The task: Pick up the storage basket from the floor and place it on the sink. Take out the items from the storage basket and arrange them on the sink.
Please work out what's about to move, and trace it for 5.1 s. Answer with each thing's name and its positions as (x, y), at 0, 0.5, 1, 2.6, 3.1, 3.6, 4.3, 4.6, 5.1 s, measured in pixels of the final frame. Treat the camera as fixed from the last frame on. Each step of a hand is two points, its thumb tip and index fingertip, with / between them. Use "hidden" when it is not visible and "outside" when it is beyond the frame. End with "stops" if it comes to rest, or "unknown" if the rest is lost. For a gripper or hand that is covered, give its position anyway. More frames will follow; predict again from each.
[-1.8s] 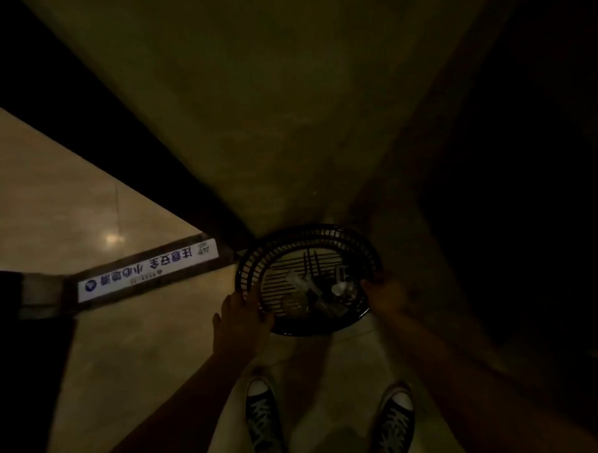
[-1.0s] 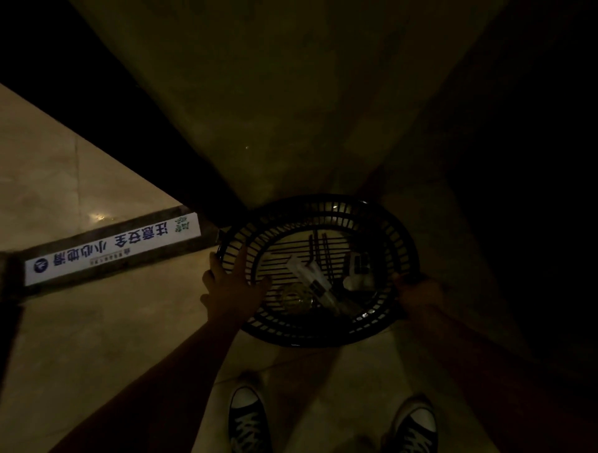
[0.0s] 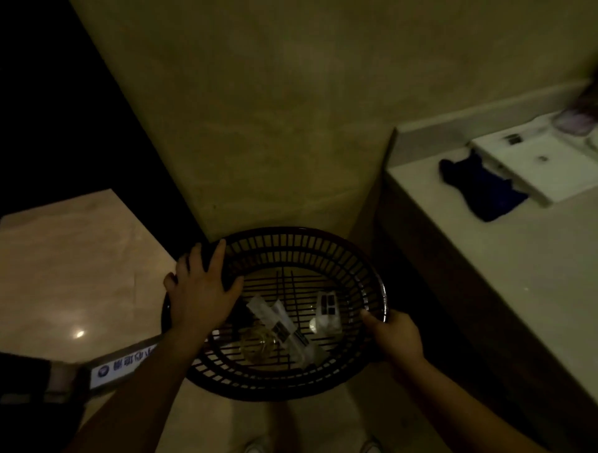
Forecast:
dark red plastic basket: (276, 313) (275, 297) (443, 216) (481, 163) (490, 161) (499, 159) (485, 145) (481, 141) (482, 138)
yellow glass cup: (257, 344) (257, 344) (257, 344) (257, 344) (365, 259) (456, 188) outside outside outside
left hand: (241, 275)/(219, 241) (276, 148)/(236, 141) outside (527, 36)/(495, 49) unknown
right hand: (362, 312)/(363, 319) (444, 219)/(446, 255) outside (552, 158)/(530, 150) unknown

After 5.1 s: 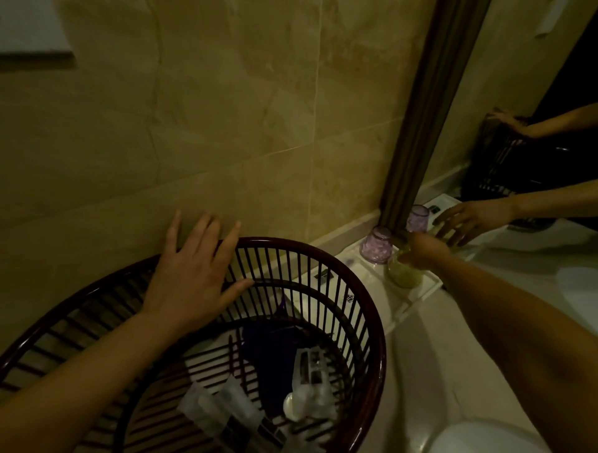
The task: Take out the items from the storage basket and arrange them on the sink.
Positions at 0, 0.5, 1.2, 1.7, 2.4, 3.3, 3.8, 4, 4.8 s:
dark red plastic basket: (201, 364) (204, 362) (201, 365) (203, 389) (217, 387) (200, 384) (201, 374) (201, 370) (209, 387)
long white toothbrush packet: (257, 417) (257, 417) (257, 417) (257, 417) (262, 419) (413, 201) hidden hidden hidden
left hand: (250, 275)/(231, 224) (248, 273)/(229, 224) (248, 273)/(230, 223) (247, 272)/(234, 220) (238, 274)/(235, 220) (232, 264)/(237, 224) (235, 264)/(237, 225) (235, 264)/(237, 225) (228, 264)/(238, 224)
right hand: (400, 260)/(404, 241) (394, 260)/(395, 238) (397, 255)/(417, 243) (287, 243)/(288, 237) (252, 418)/(255, 397) (403, 208)/(408, 202) unknown

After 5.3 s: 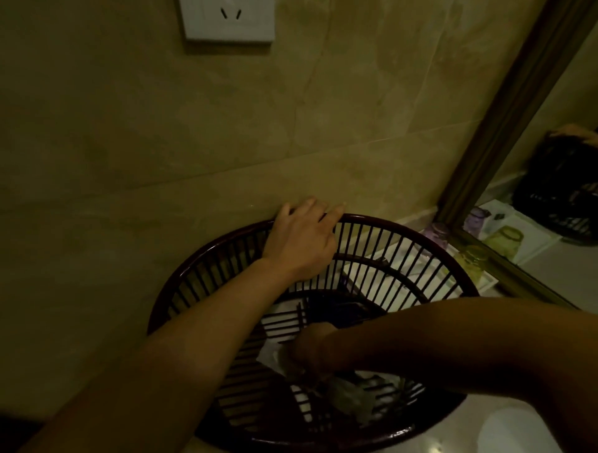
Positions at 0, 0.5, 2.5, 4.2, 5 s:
dark red plastic basket: (313, 334) (314, 331) (298, 322) (304, 334) (294, 330)
long white comb packet: (326, 357) (343, 335) (417, 288) hidden hidden
small white sachet with dark label: (385, 350) (385, 350) (385, 350) (374, 344) (479, 186)

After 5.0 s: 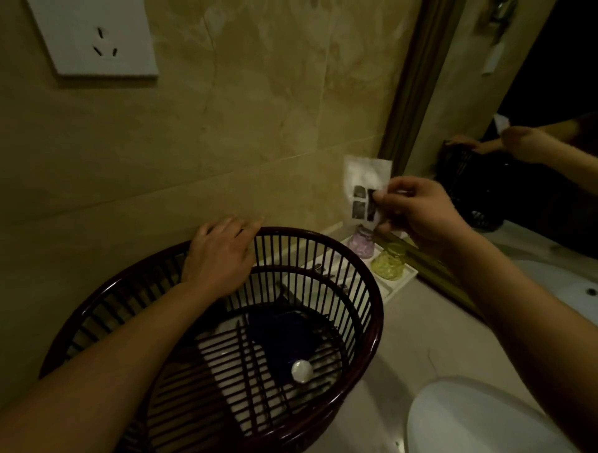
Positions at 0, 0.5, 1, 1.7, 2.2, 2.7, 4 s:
small white sachet with dark label: (366, 191) hidden hidden (345, 307) stops
small round wrapped soap: (302, 371) (302, 371) (302, 371) (302, 371) (297, 373) hidden (381, 287)
right hand: (376, 198)/(376, 198) (368, 290)/(372, 289) (367, 300)/(370, 304) (267, 272)/(273, 266) (301, 364)/(290, 350) (280, 353)/(281, 344) (384, 292)/(383, 283)

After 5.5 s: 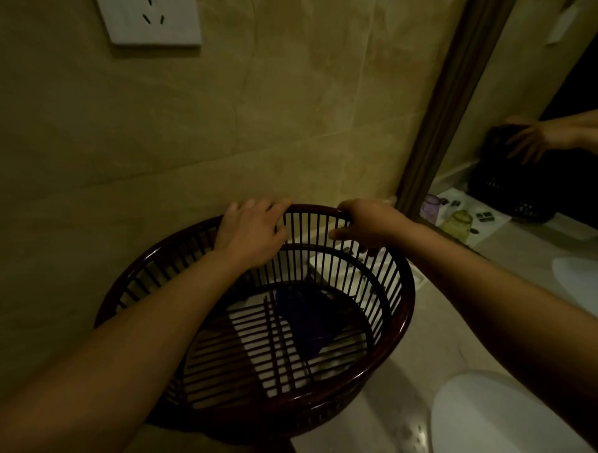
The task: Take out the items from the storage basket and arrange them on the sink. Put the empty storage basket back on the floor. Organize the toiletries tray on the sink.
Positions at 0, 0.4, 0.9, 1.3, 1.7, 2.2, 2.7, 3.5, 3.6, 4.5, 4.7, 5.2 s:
dark red plastic basket: (257, 322) (264, 334) outside outside outside outside outside outside outside outside stops
left hand: (283, 221)/(287, 192) (239, 230)/(237, 195) (70, 320)/(62, 269) outside outside/(31, 443) outside outside outside outside outside/(128, 412) (174, 426)/(165, 377) (273, 379)/(266, 335)
right hand: (327, 232)/(335, 217) (328, 219)/(330, 218) (222, 265)/(227, 265) (132, 365)/(153, 357) (177, 407)/(188, 390) (199, 447)/(207, 433) (217, 448)/(223, 440) outside/(201, 444) outside/(192, 444) (171, 429)/(185, 403) (207, 400)/(220, 373) (304, 368)/(308, 348)

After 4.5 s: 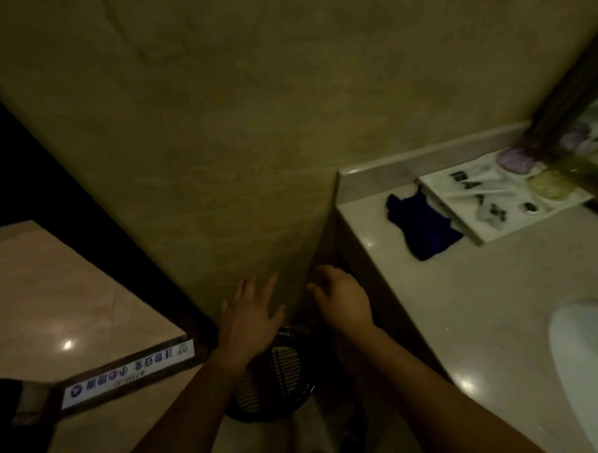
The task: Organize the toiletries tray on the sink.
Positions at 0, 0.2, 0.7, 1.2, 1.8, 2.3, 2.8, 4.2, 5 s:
small white sachet with dark label: (493, 214) (493, 214) (493, 214) (493, 214) (491, 210) (479, 220) (485, 222) (492, 212) (492, 212)
left hand: (282, 304)/(272, 269) (315, 281)/(306, 245) (400, 263)/(392, 227) (432, 233)/(431, 207) (431, 230)/(431, 206) (433, 229)/(432, 205) (432, 228)/(430, 207) (432, 229)/(422, 223) (425, 240)/(425, 219)
right hand: (310, 284)/(316, 271) (349, 264)/(354, 248) (433, 256)/(434, 243) (483, 231)/(481, 223) (478, 225)/(482, 218) (488, 218)/(485, 219) (478, 218)/(482, 212) (471, 201)/(464, 198) (471, 184)/(461, 179)

